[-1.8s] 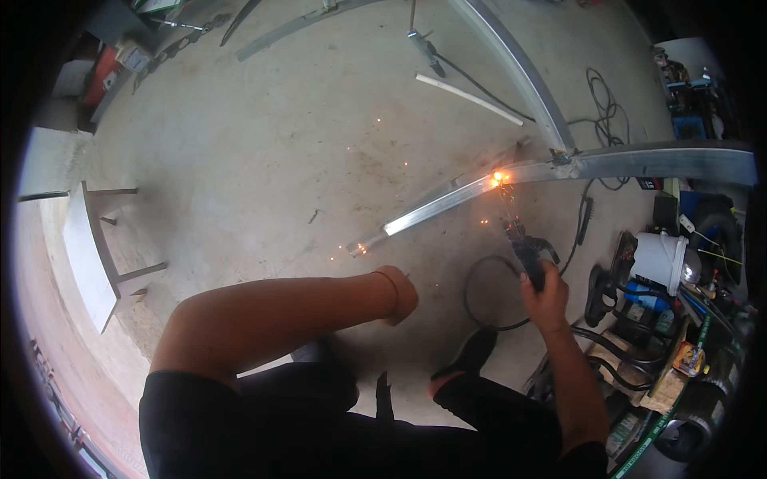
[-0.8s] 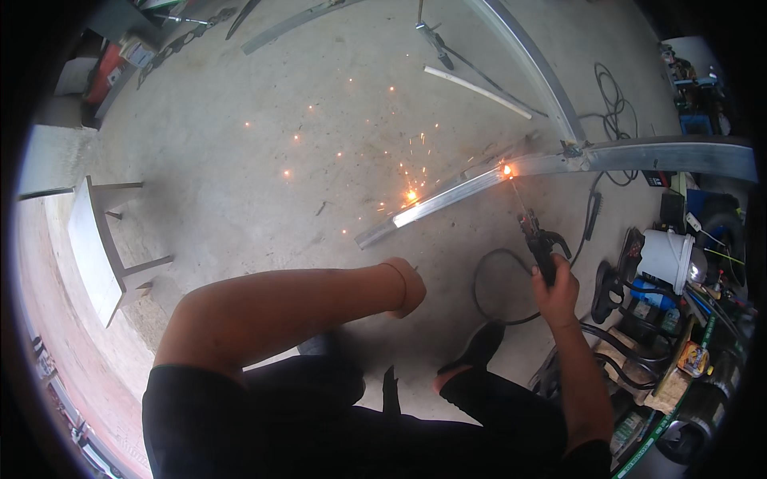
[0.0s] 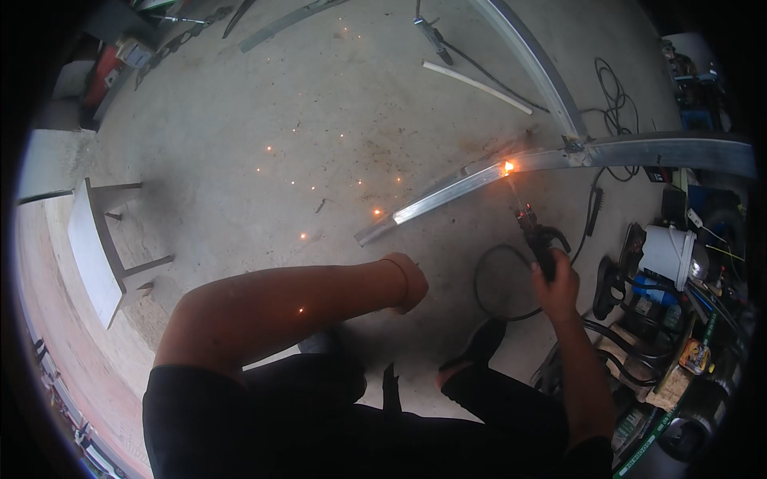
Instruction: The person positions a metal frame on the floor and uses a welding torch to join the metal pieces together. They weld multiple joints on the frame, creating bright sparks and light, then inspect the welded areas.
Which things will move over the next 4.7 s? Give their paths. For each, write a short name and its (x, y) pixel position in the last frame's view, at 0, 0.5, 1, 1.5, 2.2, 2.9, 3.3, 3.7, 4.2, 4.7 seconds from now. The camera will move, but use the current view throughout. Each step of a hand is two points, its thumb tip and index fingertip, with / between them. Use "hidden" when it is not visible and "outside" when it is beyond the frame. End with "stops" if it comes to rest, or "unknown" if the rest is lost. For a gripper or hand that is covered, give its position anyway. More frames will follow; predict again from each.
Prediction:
left hand: (394, 302)/(394, 298) (383, 302)/(389, 298) (389, 304)/(393, 297) (389, 307)/(388, 306) (392, 311)/(399, 306) (389, 302)/(390, 299) (387, 310)/(394, 304) (384, 311)/(414, 294) (384, 310)/(390, 306) (390, 305)/(390, 302)
right hand: (535, 266)/(551, 250) (536, 259)/(551, 245) (532, 270)/(550, 253) (533, 263)/(548, 250) (537, 267)/(553, 250) (537, 258)/(553, 244) (537, 263)/(552, 248) (533, 258)/(548, 245) (532, 250)/(547, 236) (530, 265)/(546, 247)

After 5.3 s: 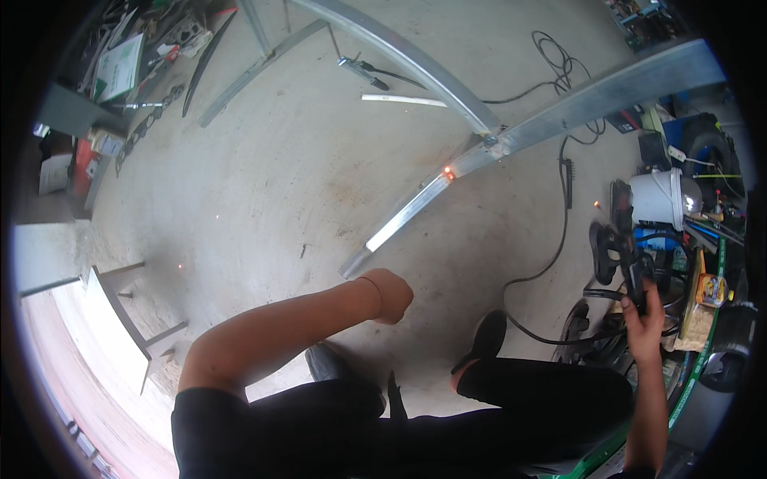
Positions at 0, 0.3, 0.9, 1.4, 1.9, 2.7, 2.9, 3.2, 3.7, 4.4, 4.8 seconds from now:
black welding electrode holder: (632, 269) (675, 266) (654, 240) (642, 230) (638, 230) (542, 285) (535, 298) (528, 288) (549, 279) (628, 220) (625, 307)
galvanized metal frame: (497, 144) (497, 144) (488, 142) (498, 144) (486, 153) (613, 166) (629, 144) (599, 127) (505, 138) stops
left hand: (392, 309)/(388, 308) (396, 256)/(380, 254) (412, 222)/(391, 216) (408, 226)/(398, 223) (337, 239)/(347, 232) unknown
right hand: (624, 300)/(633, 286) (665, 287)/(654, 276) (651, 268)/(640, 261) (637, 260)/(628, 260) (640, 252)/(631, 251) (542, 293)/(534, 287) (534, 306)/(526, 300) (529, 295)/(519, 291) (547, 285)/(541, 286) (622, 241)/(619, 248) (629, 284)/(627, 296)

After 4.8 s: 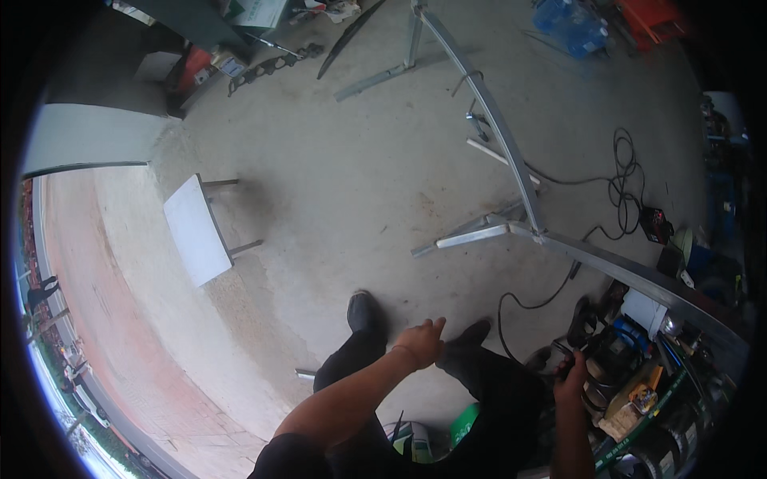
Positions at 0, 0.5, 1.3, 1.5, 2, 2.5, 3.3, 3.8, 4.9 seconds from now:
black welding electrode holder: (568, 363) (579, 398) (487, 370) (482, 375) (497, 357) (514, 347) (527, 305) stops
white pipe: (496, 157) (496, 157) (496, 157) (496, 157) (511, 175) (473, 168) (382, 133) (375, 131) (336, 112)
left hand: (442, 343)/(442, 318) (344, 380)/(345, 365) (337, 200)/(344, 189) (405, 86)/(422, 74) (467, 172)/(469, 167) (440, 169)/(438, 164) (378, 122)/(384, 114) (378, 119)/(382, 113) (335, 83)/(337, 80)
right hand: (578, 350)/(573, 357) (568, 397)/(563, 402) (457, 384)/(463, 385) (448, 382)/(456, 384) (476, 346)/(476, 349) (495, 338)/(496, 339) (511, 304)/(510, 303) (511, 309)/(509, 308) (508, 316)/(511, 311)

